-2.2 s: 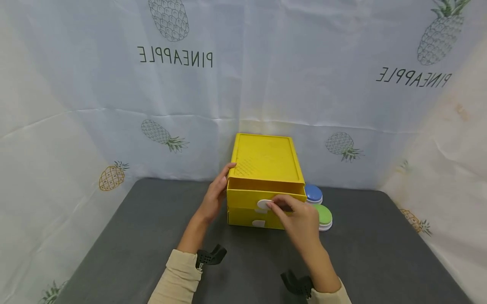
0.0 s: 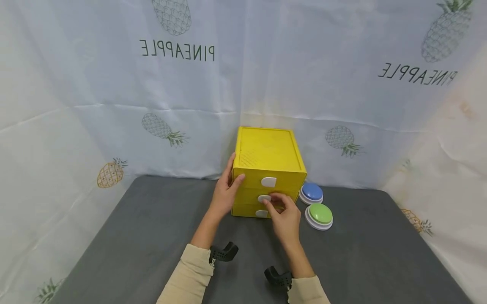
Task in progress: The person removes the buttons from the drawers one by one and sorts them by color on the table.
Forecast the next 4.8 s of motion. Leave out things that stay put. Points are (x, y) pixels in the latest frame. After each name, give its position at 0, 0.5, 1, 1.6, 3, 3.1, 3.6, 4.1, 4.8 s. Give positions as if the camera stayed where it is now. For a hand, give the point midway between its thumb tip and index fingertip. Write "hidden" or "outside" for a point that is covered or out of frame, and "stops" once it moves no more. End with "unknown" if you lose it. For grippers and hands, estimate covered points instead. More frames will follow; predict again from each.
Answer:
yellow drawer with white handle: (265, 197) (265, 197) (265, 199) (266, 206) (266, 216) (266, 218) (265, 221) stops
left hand: (238, 164) (235, 174) (234, 176) (235, 179) stops
right hand: (266, 200) (270, 201) (267, 206) (269, 215) (268, 235) (268, 237) (269, 244) (269, 249) (281, 216)

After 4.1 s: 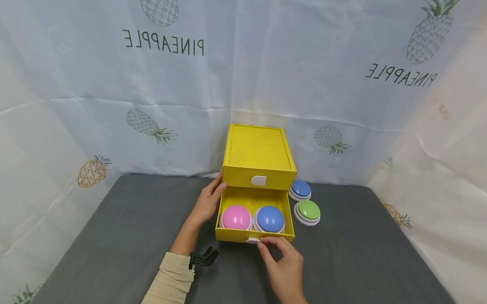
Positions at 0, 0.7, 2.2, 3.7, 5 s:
blue button with white base: (269, 220) (269, 220) (271, 221) (285, 207) (327, 209)
right hand: (258, 247) (271, 214) (268, 217) (292, 205) (335, 205)

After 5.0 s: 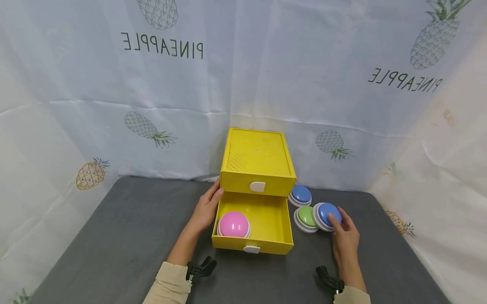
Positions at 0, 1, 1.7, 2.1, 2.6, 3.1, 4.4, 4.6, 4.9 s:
blue button with white base: (327, 216) (336, 224) (334, 220) (328, 206) (325, 200) stops
right hand: (336, 212) (341, 226) (341, 224) (335, 209) (332, 202) (330, 201) (234, 213) (231, 216) (231, 221)

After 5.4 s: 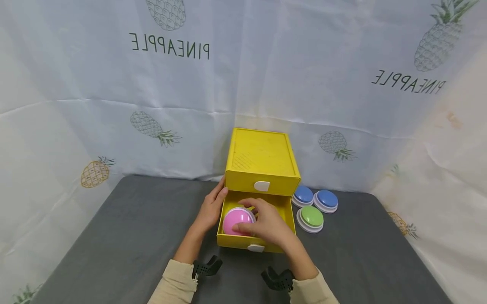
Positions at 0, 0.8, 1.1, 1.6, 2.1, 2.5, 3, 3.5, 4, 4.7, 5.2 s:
pink button with white base: (239, 222) (272, 212) (295, 219) (318, 228) (318, 244) (320, 245) (323, 246) (329, 246) (331, 243) (324, 244) (325, 244)
right hand: (235, 219) (274, 207) (300, 211) (326, 222) (325, 236) (326, 238) (329, 241) (328, 243) (329, 240) (323, 243) (323, 233)

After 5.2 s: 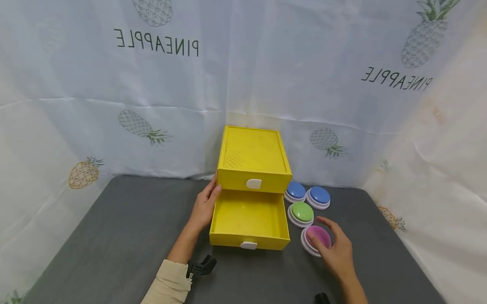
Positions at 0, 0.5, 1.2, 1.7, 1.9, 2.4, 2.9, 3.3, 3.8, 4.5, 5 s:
yellow drawer with white handle: (250, 224) (250, 224) (250, 222) (250, 214) (250, 210) (249, 203) stops
yellow drawer with white handle: hidden hidden hidden hidden hidden (247, 215) (247, 215) (247, 213) (247, 220) (246, 235) (245, 238)
right hand: (315, 229) (269, 251) (253, 247) (254, 229) (253, 222) (254, 206) (252, 210) (247, 218) (247, 229) (248, 258) (258, 244)

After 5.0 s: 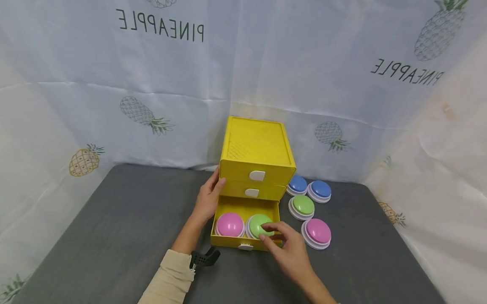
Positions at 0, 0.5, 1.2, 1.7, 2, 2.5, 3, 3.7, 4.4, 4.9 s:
green button with white base: (260, 227) (260, 227) (260, 228) (260, 229) (259, 229) (260, 228) (295, 207) (323, 205) (335, 210) (334, 216)
right hand: (260, 235) (257, 222) (258, 229) (257, 229) (255, 230) (255, 230) (299, 206) (330, 202) (344, 205) (345, 211)

